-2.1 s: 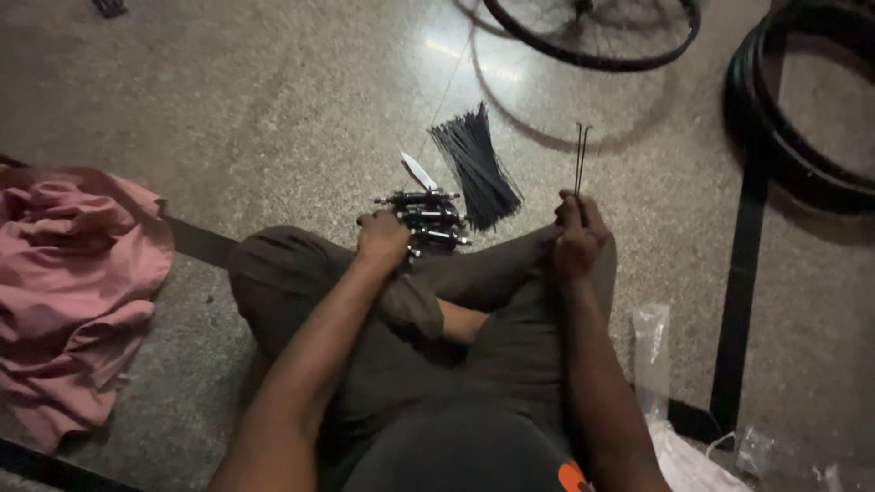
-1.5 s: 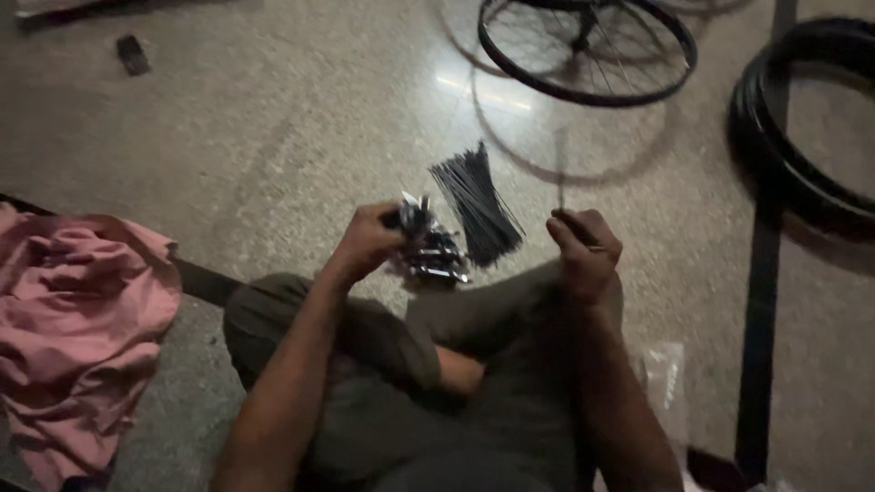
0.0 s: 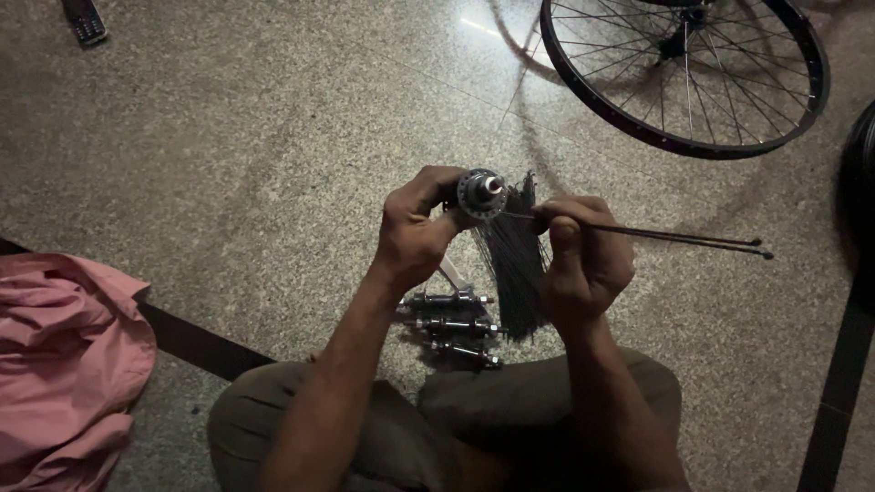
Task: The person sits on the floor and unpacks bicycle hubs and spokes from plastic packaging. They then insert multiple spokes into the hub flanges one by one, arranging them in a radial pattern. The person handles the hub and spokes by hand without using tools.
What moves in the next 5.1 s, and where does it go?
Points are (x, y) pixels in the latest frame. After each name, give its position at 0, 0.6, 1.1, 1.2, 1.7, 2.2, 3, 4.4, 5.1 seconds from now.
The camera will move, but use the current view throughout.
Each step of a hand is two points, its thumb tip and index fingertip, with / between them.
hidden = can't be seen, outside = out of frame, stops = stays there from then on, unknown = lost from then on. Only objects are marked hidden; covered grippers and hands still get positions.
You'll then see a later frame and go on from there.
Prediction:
black and silver bicycle hub: (480, 195) (471, 191) (481, 205) (483, 207) (473, 189) (456, 186) (453, 179) (482, 200) (486, 199)
pair of black spokes: (636, 232) (524, 233) (654, 219) (652, 217) (528, 170) hidden hidden hidden hidden
handful of black spokes: hidden hidden hidden hidden hidden hidden (542, 247) (656, 289) (690, 268)
left hand: (476, 213)/(478, 183) (476, 213)/(473, 179) (487, 226)/(490, 196) (490, 226)/(493, 199) (477, 212)/(487, 187) (478, 217)/(464, 172) (468, 207)/(453, 169) (495, 221)/(489, 193) (488, 218)/(488, 190)
right hand: (563, 219)/(550, 207) (519, 255)/(499, 229) (602, 219)/(599, 198) (590, 218)/(586, 198) (601, 175)/(605, 156) (520, 242)/(533, 237) (544, 232)/(551, 233) (607, 251)/(587, 231) (640, 246)/(616, 229)

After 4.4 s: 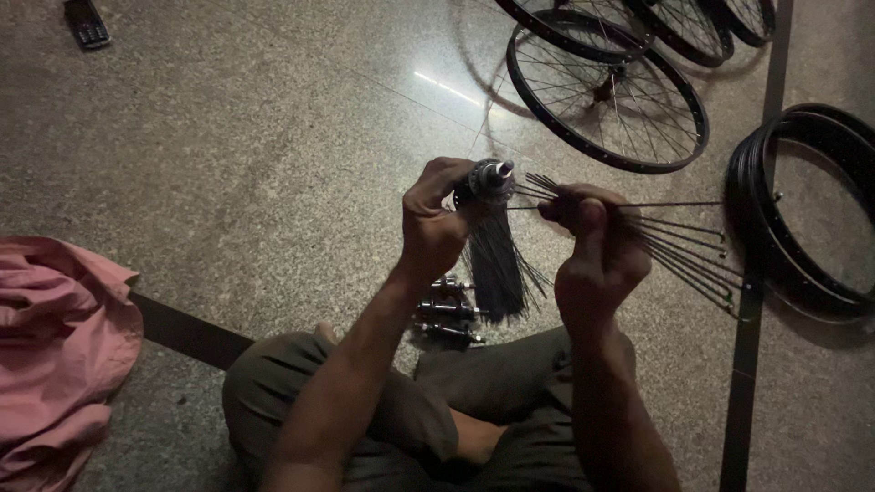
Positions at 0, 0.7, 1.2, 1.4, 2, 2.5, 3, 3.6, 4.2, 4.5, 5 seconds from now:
handful of black spokes: (629, 227) (648, 214) (653, 214) (656, 209) (656, 206) (658, 207) (577, 215) (636, 208) (618, 202) (610, 199) (637, 191)
right hand: (592, 202)/(576, 191) (612, 202)/(594, 192) (606, 198)/(592, 190) (608, 194)/(596, 188) (608, 192)/(591, 186) (624, 198)/(604, 188) (542, 214)/(532, 218) (581, 197)/(564, 193) (568, 195)/(547, 190) (560, 189)/(544, 188) (596, 185)/(576, 179)

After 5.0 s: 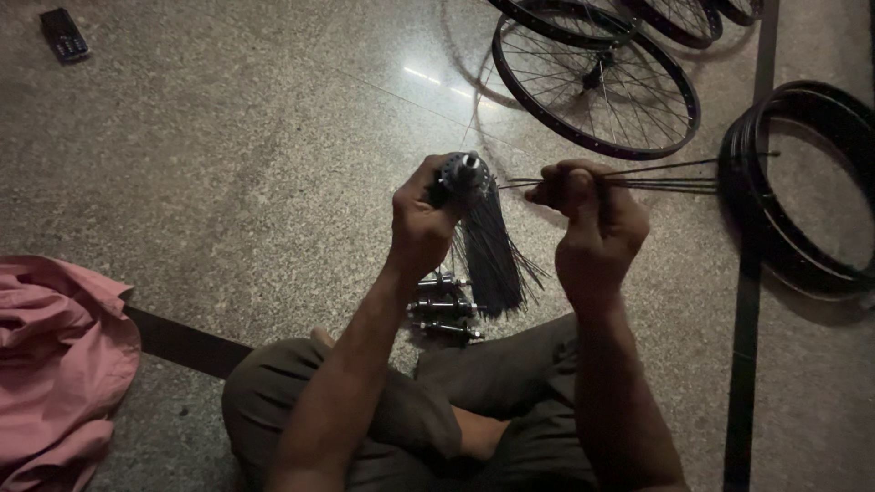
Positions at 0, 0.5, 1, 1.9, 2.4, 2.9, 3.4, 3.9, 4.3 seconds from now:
handful of black spokes: (622, 179) (605, 182) (559, 183) (601, 180) (512, 185) (592, 180) (620, 176) (610, 179) (596, 164)
right hand: (580, 175)/(560, 170) (552, 181)/(536, 174) (539, 179)/(525, 188) (553, 179)/(535, 175) (512, 202)/(510, 201) (554, 191)/(538, 186) (574, 175)/(558, 169) (560, 183)/(545, 172) (541, 171)/(528, 168)

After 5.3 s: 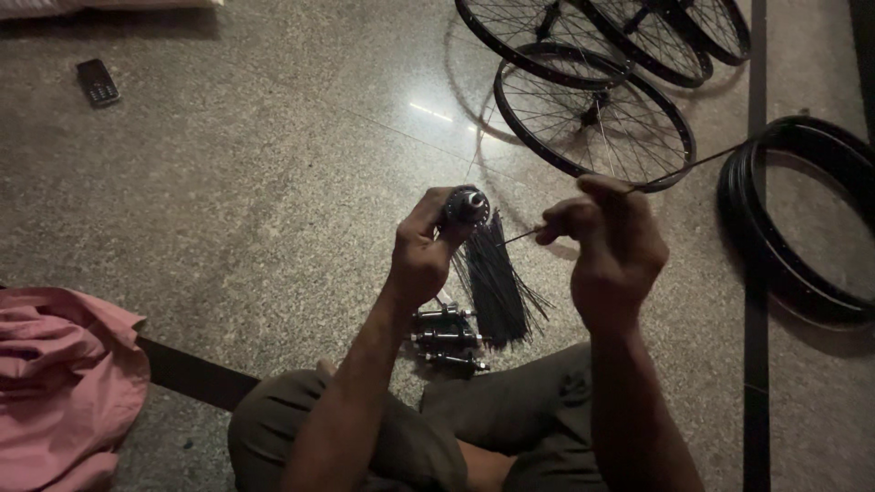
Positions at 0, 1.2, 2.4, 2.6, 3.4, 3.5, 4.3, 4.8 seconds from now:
black and silver bicycle hub: (466, 209) (469, 208) (476, 217) (476, 215) (437, 200) (429, 204) (422, 204) (422, 210)
handful of black spokes: (629, 191) (549, 213) (511, 191) (521, 197) hidden hidden hidden hidden
handful of black spokes: hidden hidden hidden hidden hidden hidden (565, 251) (552, 230)
left hand: (468, 222)/(473, 198) (467, 225)/(478, 205) (473, 235)/(485, 210) (475, 233)/(484, 212) (449, 205)/(433, 176) (439, 201)/(427, 179) (443, 209)/(435, 189) (443, 209)/(439, 191)
right hand: (584, 203)/(580, 187) (573, 190)/(562, 184) (512, 192)/(515, 176) (548, 196)/(542, 180) (494, 272)/(501, 269) (498, 273)/(504, 273) (553, 255)/(552, 256) (551, 236)/(540, 233)

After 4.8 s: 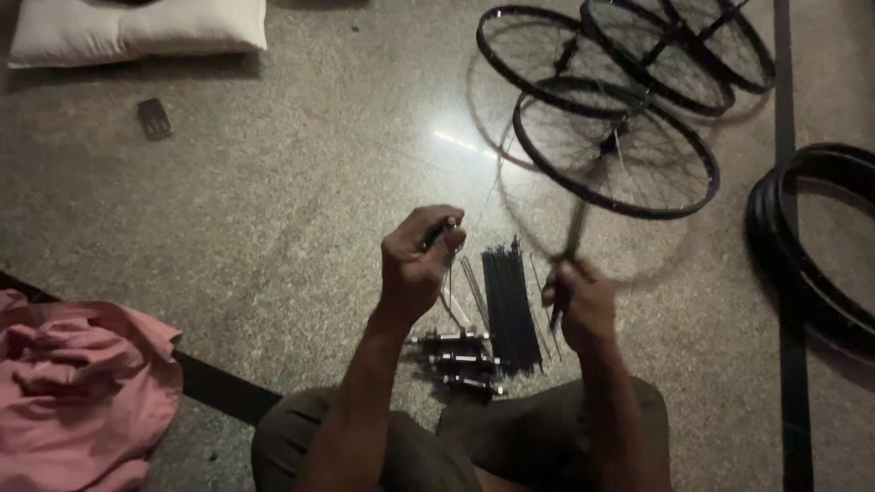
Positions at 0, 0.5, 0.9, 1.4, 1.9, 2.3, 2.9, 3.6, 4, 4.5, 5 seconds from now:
black and silver bicycle hub: (440, 232) (462, 242) (464, 248) (467, 247) stops
handful of black spokes: (569, 254) (628, 241) (626, 253) (621, 254) (614, 261) (490, 213) (616, 217) (603, 202) (588, 184) (595, 186) (588, 210)
left hand: (461, 232)/(457, 215) (485, 250)/(479, 232) (488, 252)/(481, 240) (489, 249)/(484, 239) (486, 244)/(481, 234) (484, 247)/(485, 228) (482, 244)/(482, 229) (488, 246)/(487, 235) (490, 250)/(487, 236) (488, 248)/(487, 237) (485, 244)/(485, 233)
right hand: (568, 261)/(557, 257) (584, 245)/(578, 235) (593, 244)/(577, 236) (582, 241)/(563, 235) (562, 253)/(557, 243) (516, 242)/(518, 247) (572, 219)/(555, 218) (561, 211)/(548, 207) (550, 197)/(540, 204) (557, 199)/(545, 205) (552, 218)/(537, 223)

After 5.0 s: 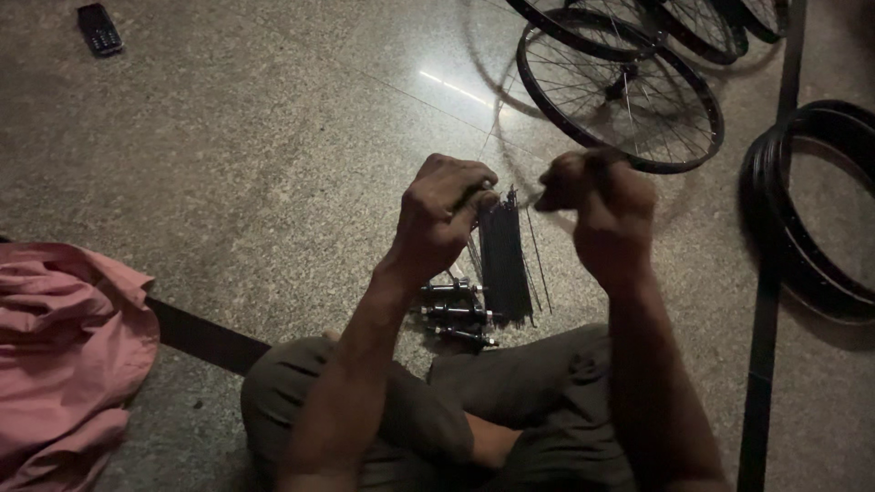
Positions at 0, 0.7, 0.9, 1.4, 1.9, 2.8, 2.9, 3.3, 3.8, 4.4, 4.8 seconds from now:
handful of black spokes: (608, 157) (628, 124) (618, 124) (644, 135) (619, 130) (622, 146) (616, 145) (627, 141) (593, 142) (536, 147) (532, 135)
right hand: (569, 165)/(550, 171) (583, 139)/(563, 142) (573, 137)/(556, 140) (599, 146)/(580, 150) (576, 145)/(560, 147) (573, 158)/(551, 163) (567, 161)/(546, 166) (583, 151)/(561, 158) (534, 174)/(531, 178) (514, 169)/(535, 184) (513, 160)/(530, 181)

